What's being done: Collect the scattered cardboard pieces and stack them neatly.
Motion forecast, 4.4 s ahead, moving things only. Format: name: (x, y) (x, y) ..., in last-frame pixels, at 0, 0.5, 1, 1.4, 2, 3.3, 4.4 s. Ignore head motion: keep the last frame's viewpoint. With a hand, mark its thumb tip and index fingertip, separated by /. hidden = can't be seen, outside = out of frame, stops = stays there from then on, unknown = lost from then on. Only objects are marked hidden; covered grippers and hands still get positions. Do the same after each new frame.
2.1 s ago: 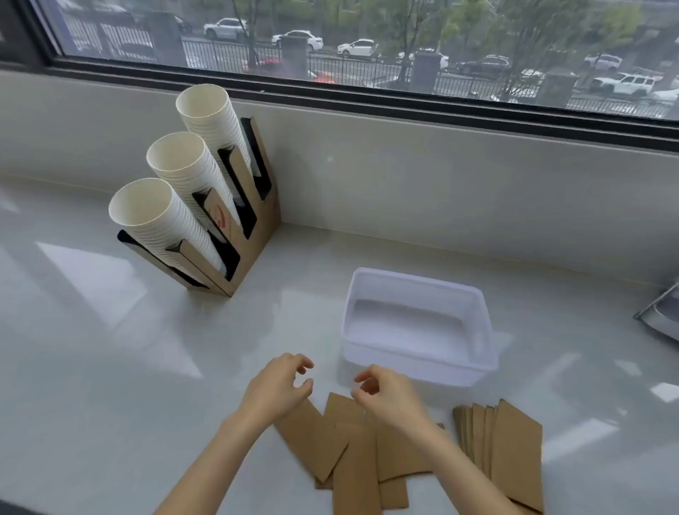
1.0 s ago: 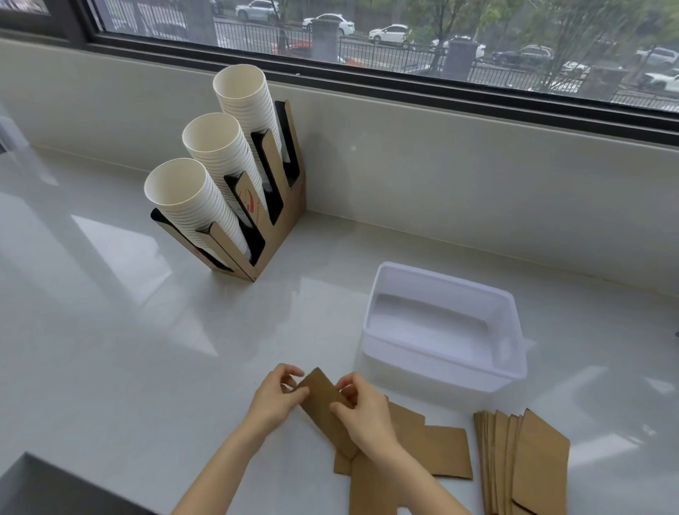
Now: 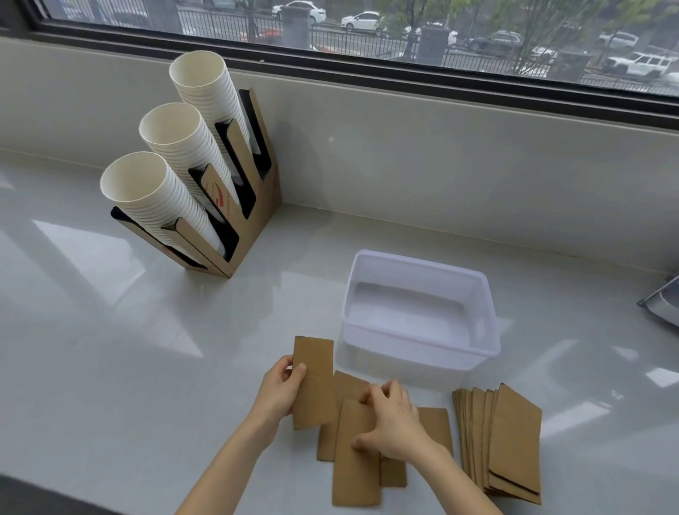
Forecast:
brown cardboard sleeve: (313, 382) (319, 388) (337, 382) (324, 414) (318, 389) hidden hidden
brown cardboard sleeve: (356, 453) (358, 425) (356, 397) (340, 390) (339, 388) (325, 399) hidden
brown cardboard sleeve: (426, 430) (426, 430) (426, 430) (405, 428) (414, 427) (344, 383) (337, 392)
brown cardboard sleeve: (394, 470) (394, 470) (394, 470) (394, 470) (394, 470) (394, 470) (374, 398)
left hand: (303, 360)/(311, 359) (310, 363)/(323, 361) (358, 383)/(354, 370) (337, 380)/(342, 373) (335, 386)/(336, 363) (324, 384)/(335, 371) (324, 390)/(328, 368)
right hand: (349, 436)/(360, 395) (370, 381)/(364, 377) (372, 360)/(374, 357) (387, 423)/(386, 388) (392, 417)/(398, 396) (390, 376)/(386, 358) (379, 369)/(382, 356)

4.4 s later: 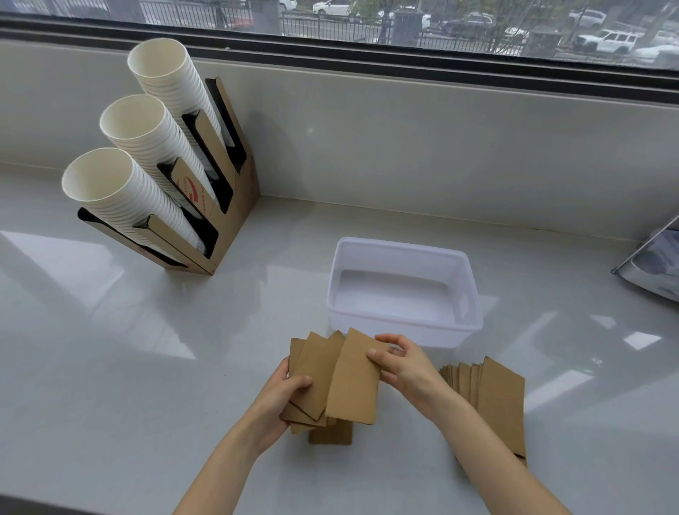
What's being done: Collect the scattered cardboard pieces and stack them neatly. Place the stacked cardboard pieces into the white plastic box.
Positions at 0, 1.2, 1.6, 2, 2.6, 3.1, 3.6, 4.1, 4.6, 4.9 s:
brown cardboard sleeve: (355, 377) (279, 376) (271, 373) (282, 375) hidden hidden hidden hidden hidden hidden
brown cardboard sleeve: (333, 432) (327, 402) (331, 406) (339, 390) (319, 373) (310, 369) (366, 385) (540, 390) (602, 409) (579, 413)
left hand: (313, 378)/(316, 356) (290, 376)/(289, 353) (284, 372)/(283, 349) (301, 375)/(299, 356) (339, 370)/(337, 349) (330, 362)/(329, 349) (362, 366)/(380, 368) (454, 365)/(456, 354) (492, 380)/(476, 361) (486, 388)/(468, 369)
right hand: (366, 352)/(369, 340) (329, 404)/(341, 346) (347, 388)/(356, 357) (349, 345)/(337, 341) (338, 332)/(340, 320) (346, 345)/(332, 342) (380, 352)/(370, 347) (478, 348)/(472, 342) (518, 366)/(512, 359) (506, 376)/(505, 367)

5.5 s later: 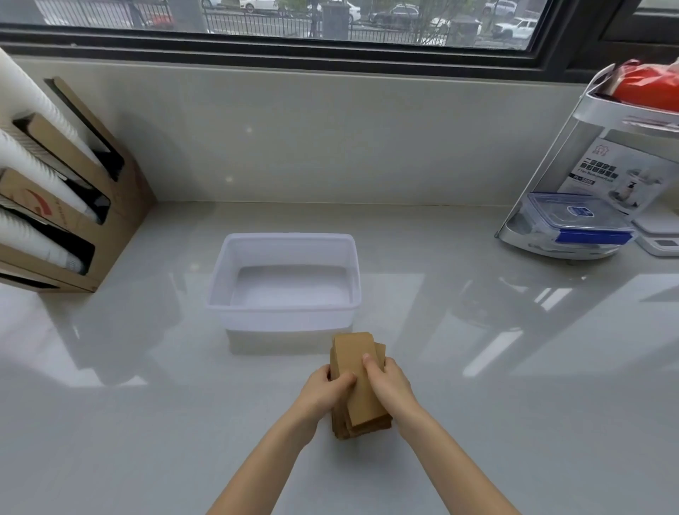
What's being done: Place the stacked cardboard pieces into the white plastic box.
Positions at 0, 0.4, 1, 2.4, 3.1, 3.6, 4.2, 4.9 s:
brown cardboard sleeve: (360, 378) (350, 371) (331, 372) hidden hidden hidden hidden hidden
stack of brown cardboard sleeves: (359, 388) (351, 381) (333, 379) (300, 380) (287, 373) (294, 370) (302, 367) (301, 372)
left hand: (353, 374)/(352, 370) (356, 375)/(347, 359) (356, 381)/(331, 333) (298, 409)/(282, 336) (294, 408)/(267, 342) (296, 399)/(276, 347) (307, 393)/(285, 339) (300, 404)/(278, 345)
right hand: (364, 351)/(370, 360) (352, 346)/(359, 358) (337, 349)/(336, 349) (316, 392)/(309, 345) (312, 389)/(318, 330) (298, 391)/(342, 324) (314, 389)/(340, 329) (318, 395)/(321, 338)

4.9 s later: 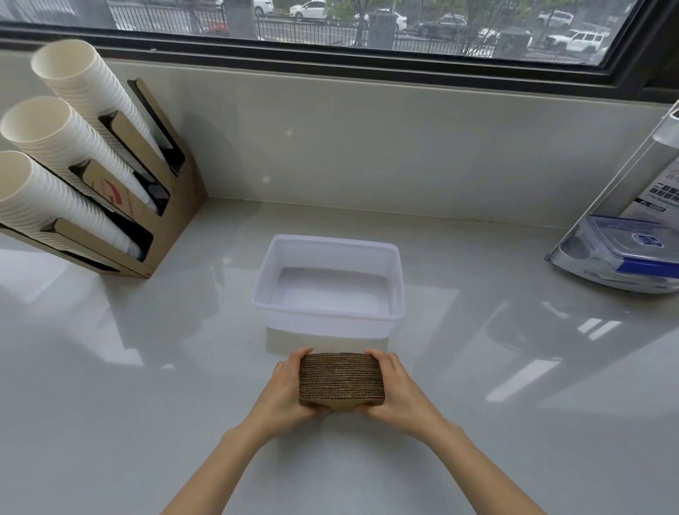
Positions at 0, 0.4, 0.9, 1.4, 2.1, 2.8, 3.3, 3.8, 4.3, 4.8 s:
stack of brown cardboard sleeves: (342, 379) (342, 381) (344, 356) (345, 319) (335, 274) (336, 277) (353, 268) (359, 281) (323, 281) (297, 296)
left hand: (338, 412)/(318, 349) (331, 416)/(326, 372) (331, 374)/(325, 341) (330, 325)/(322, 298) (320, 260)/(315, 253) (330, 255)/(325, 249) (269, 265)/(255, 253) (263, 284)/(265, 274) (267, 279)/(265, 281) (266, 279)/(267, 283)
right hand: (355, 404)/(361, 347) (357, 411)/(367, 344) (356, 372)/(372, 326) (355, 328)/(367, 296) (337, 288)/(356, 282) (327, 265)/(328, 276) (350, 257)/(345, 267) (358, 268)/(354, 277) (318, 267)/(316, 279) (287, 279)/(302, 296)

